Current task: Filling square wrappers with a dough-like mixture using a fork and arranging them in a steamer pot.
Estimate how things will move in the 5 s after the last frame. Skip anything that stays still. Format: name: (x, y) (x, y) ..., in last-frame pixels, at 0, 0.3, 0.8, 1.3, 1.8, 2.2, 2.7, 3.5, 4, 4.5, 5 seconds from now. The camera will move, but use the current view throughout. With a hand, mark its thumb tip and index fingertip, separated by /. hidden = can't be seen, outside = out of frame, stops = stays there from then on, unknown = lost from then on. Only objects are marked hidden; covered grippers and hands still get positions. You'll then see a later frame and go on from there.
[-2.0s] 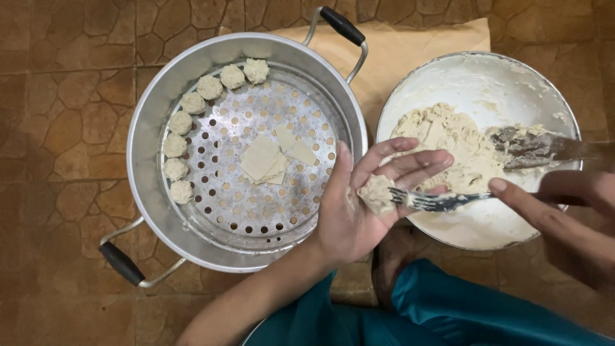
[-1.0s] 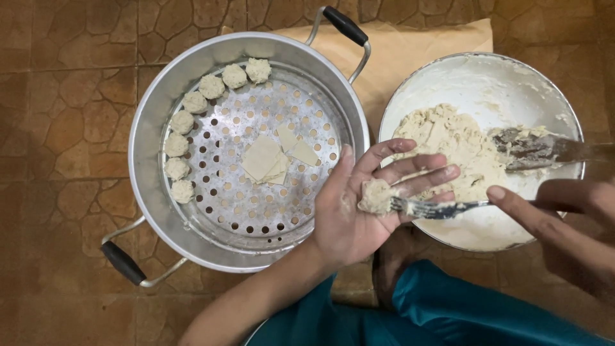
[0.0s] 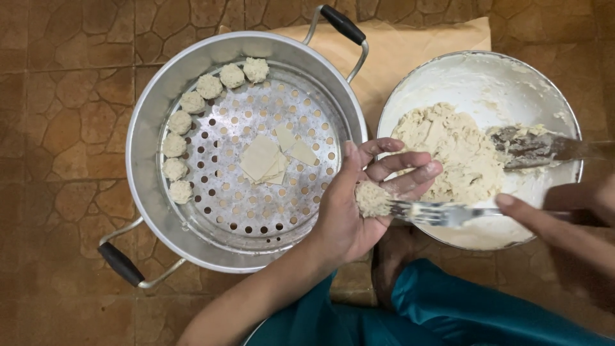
left hand: (350, 143)/(396, 144) (360, 146)/(401, 145) (350, 143)/(390, 147) (366, 149)/(394, 142) (346, 142)/(404, 140) (344, 142)/(391, 144) (369, 150)/(397, 140) (366, 155)/(403, 138) (383, 162)/(402, 141) (364, 151)/(404, 142) (382, 156)/(407, 142)
right hand: (528, 241)/(500, 196) (536, 224)/(492, 201) (511, 237)/(480, 200) (524, 224)/(497, 198) (535, 220)/(486, 204) (526, 237)/(490, 204) (521, 240)/(493, 204) (535, 233)/(492, 210) (527, 226)/(493, 197) (530, 226)/(491, 206) (512, 209)/(520, 175)

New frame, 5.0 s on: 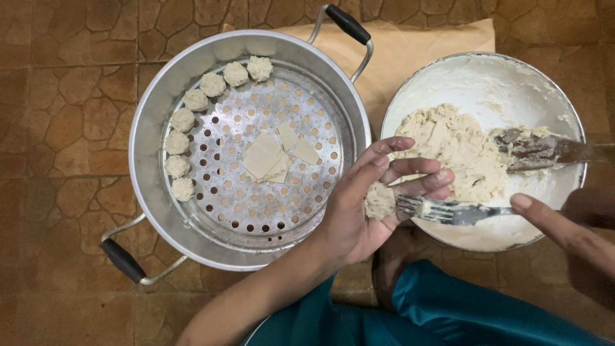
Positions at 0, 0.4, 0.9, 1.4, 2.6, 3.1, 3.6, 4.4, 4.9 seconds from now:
metal fork: (486, 211) (476, 216) (482, 210) (452, 212) (473, 209) (446, 215) (462, 208) (471, 218) (469, 215)
left hand: (385, 157)/(410, 143) (377, 156)/(405, 146) (375, 151)/(403, 142) (364, 149)/(412, 153) (352, 144)/(402, 149) (363, 148)/(406, 150) (367, 148)/(404, 142) (365, 150)/(387, 142) (347, 142)/(393, 142)
right hand: (514, 210)/(522, 177) (529, 242)/(499, 200) (528, 233)/(509, 199) (517, 229)/(474, 209) (531, 231)/(496, 197) (506, 238)/(465, 216) (530, 227)/(487, 204) (517, 229)/(489, 216) (523, 231)/(483, 202)

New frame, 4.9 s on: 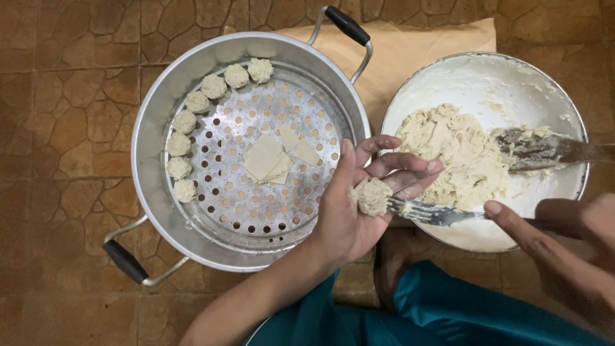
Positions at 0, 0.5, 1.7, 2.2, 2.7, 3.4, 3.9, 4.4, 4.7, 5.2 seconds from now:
metal fork: (471, 215) (478, 219) (470, 221) (478, 219) (475, 217) (465, 226) (470, 220) (455, 226) (465, 225) (474, 218)
left hand: (348, 142)/(394, 142) (370, 148)/(394, 140) (344, 143)/(400, 143) (367, 149)/(399, 143) (355, 146)/(401, 141) (369, 152)/(394, 142) (368, 151)/(401, 142) (372, 154)/(396, 145) (352, 146)/(397, 139) (367, 147)/(387, 138)
right hand: (526, 232)/(486, 202) (526, 237)/(490, 212) (524, 239)/(491, 217) (524, 237)/(487, 203) (534, 240)/(500, 215) (521, 245)/(486, 225) (530, 240)/(492, 211) (514, 248)/(477, 230) (522, 242)/(485, 221) (539, 232)/(497, 213)

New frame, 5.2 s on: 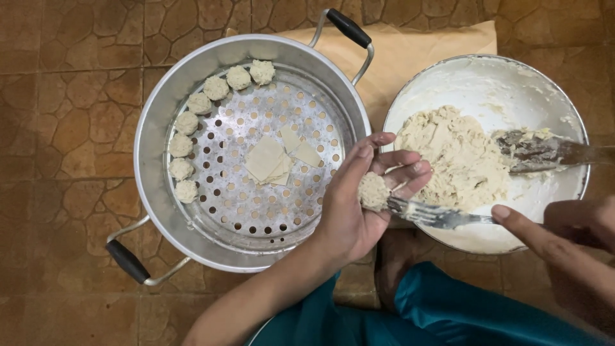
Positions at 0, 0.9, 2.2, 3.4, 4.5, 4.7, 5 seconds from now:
metal fork: (475, 218) (454, 224) (467, 226) (469, 221) (467, 223) (471, 220) (454, 227)
left hand: (368, 147)/(388, 138) (357, 148)/(385, 141) (356, 148)/(389, 145) (352, 147)/(392, 141) (333, 145)/(392, 144) (358, 149)/(395, 141) (357, 150)/(394, 144)
right hand: (539, 232)/(498, 213) (520, 248)/(473, 226) (525, 243)/(488, 217) (531, 234)/(492, 219) (525, 233)/(487, 218) (529, 231)/(495, 216) (515, 252)/(476, 228)

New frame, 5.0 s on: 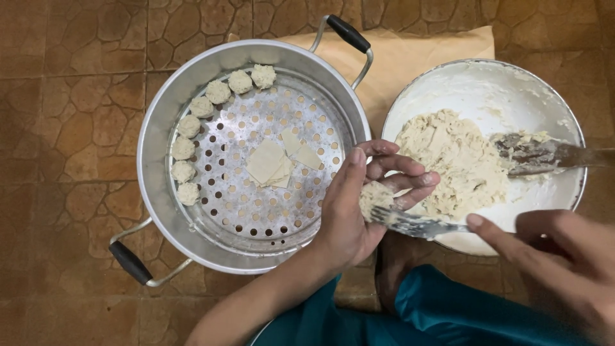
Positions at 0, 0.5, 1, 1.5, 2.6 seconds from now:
metal fork: (454, 228) (470, 220) (460, 223) (473, 215) (465, 226)
right hand: (514, 253)/(475, 229) (533, 238)/(490, 214) (523, 240)/(482, 224) (533, 232)/(496, 211) (522, 240)/(488, 226)

